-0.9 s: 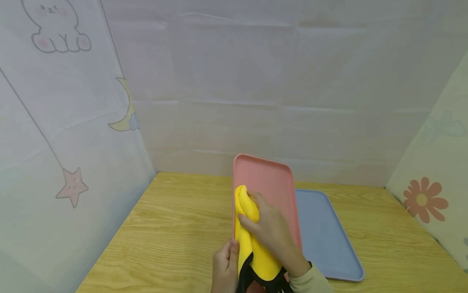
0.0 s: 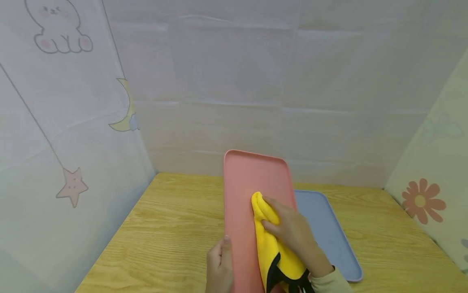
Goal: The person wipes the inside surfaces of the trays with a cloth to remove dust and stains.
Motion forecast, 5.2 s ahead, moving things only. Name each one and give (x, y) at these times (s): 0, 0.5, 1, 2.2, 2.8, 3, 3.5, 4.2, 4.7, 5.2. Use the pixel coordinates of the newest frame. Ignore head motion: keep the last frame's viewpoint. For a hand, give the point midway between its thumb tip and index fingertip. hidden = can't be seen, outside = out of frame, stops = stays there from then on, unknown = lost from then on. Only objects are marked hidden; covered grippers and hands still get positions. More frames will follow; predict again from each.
pink tray: (261, 221) (253, 218) (252, 216) (248, 215) (247, 215) (247, 214) (246, 214) (240, 214) (237, 213) (236, 212)
yellow cloth with black trim: (276, 242) (290, 241) (290, 240) (251, 247) (242, 255) (243, 255) (247, 255) (265, 253) (278, 251) (285, 249)
left hand: (233, 249) (229, 247) (229, 244) (230, 242) (228, 240) (228, 241) (226, 241) (222, 241) stops
right hand: (268, 210) (284, 209) (287, 207) (245, 216) (228, 227) (229, 228) (233, 232) (251, 229) (267, 225) (275, 222)

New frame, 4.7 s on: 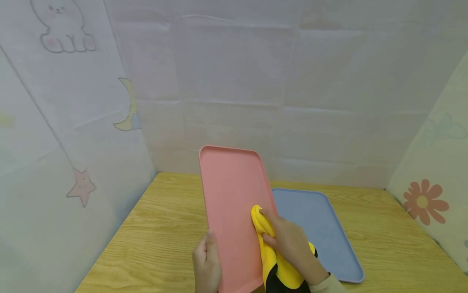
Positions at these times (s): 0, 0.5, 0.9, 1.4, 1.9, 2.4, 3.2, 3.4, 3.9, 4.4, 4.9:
yellow cloth with black trim: (279, 251) (286, 249) (280, 251) (265, 256) (250, 262) (238, 269) (242, 270) (247, 269) (258, 266) (265, 267) (272, 267)
right hand: (267, 224) (276, 222) (270, 223) (255, 228) (240, 237) (226, 249) (233, 252) (237, 250) (251, 246) (257, 246) (261, 244)

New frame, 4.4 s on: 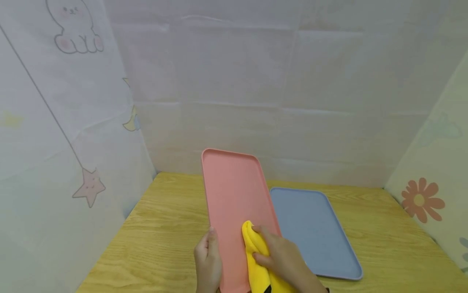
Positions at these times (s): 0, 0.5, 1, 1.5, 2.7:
yellow cloth with black trim: (266, 265) (272, 265) (280, 263) (284, 263) (308, 254)
left hand: (223, 237) (220, 239) (219, 238) (221, 234) (222, 225)
right hand: (258, 244) (262, 242) (270, 239) (277, 238) (303, 226)

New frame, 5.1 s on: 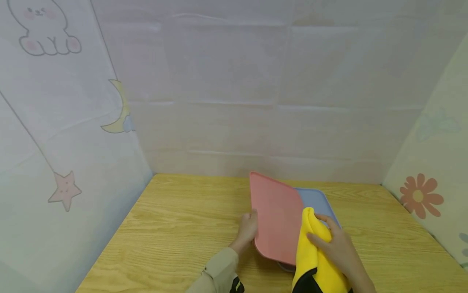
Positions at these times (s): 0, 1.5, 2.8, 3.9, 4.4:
pink tray: (282, 219) (298, 222) (309, 225) stops
yellow cloth with black trim: (317, 255) (307, 258) (304, 260) (276, 258) (238, 255)
left hand: (262, 216) (277, 226) (280, 231) (249, 214) (227, 210)
right hand: (317, 225) (303, 228) (301, 232) (269, 229) (234, 224)

